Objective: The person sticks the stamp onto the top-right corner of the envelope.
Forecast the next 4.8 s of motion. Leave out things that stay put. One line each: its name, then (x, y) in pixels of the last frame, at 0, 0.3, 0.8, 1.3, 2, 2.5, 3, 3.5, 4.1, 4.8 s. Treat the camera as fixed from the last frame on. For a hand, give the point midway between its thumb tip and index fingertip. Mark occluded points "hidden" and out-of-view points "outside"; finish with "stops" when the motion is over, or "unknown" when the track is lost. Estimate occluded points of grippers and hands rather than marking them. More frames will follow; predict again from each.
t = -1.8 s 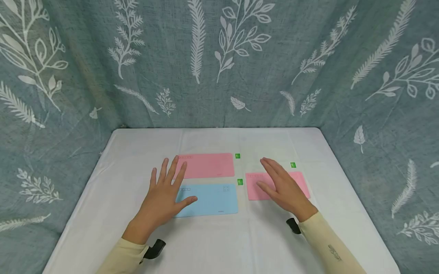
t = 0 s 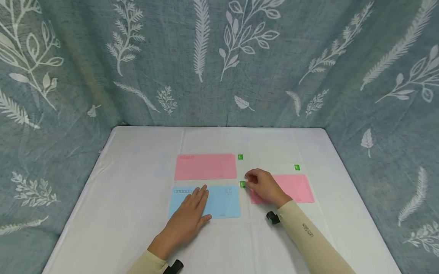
small green stamp: (243, 184) (243, 184) (243, 184) (243, 184) (244, 184) (244, 184) (244, 184) (240, 185) (234, 186) (232, 187)
left hand: (201, 201) (204, 205) (205, 207) (209, 208) unknown
right hand: (236, 180) (235, 181) (235, 183) (235, 183) (236, 182) (237, 181) (236, 180) (233, 180) (228, 182) (225, 182)

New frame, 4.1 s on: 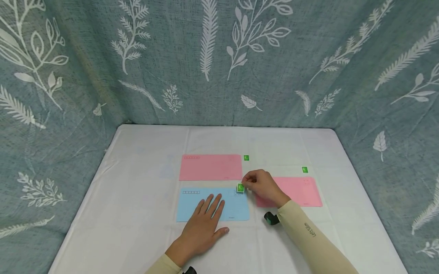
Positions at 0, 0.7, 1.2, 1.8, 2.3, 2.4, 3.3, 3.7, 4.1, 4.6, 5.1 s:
small green stamp: (240, 188) (237, 189) (234, 190) (231, 192) stops
right hand: (234, 183) (231, 183) (227, 185) (225, 186) (224, 187) (224, 187) (224, 186) (224, 188) stops

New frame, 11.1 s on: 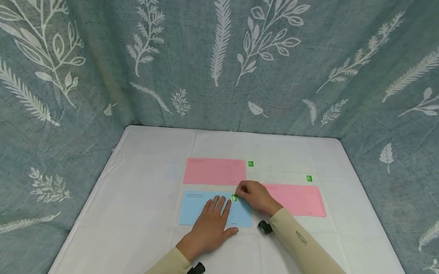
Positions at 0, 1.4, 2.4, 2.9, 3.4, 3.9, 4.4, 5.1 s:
right hand: (228, 192) (228, 192) (238, 167) (243, 161) (242, 162) (244, 161) (245, 161) (240, 160)

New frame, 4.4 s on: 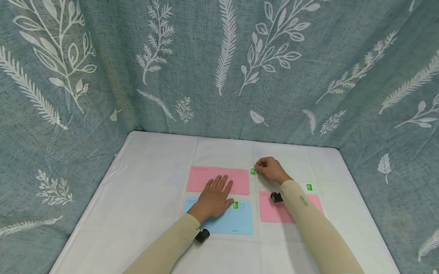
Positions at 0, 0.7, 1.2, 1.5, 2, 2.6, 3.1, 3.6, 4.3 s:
small green stamp: (253, 171) (249, 171) (241, 171) (239, 171) (236, 172) stops
right hand: (246, 167) (242, 167) (235, 166) (232, 166) (229, 167) stops

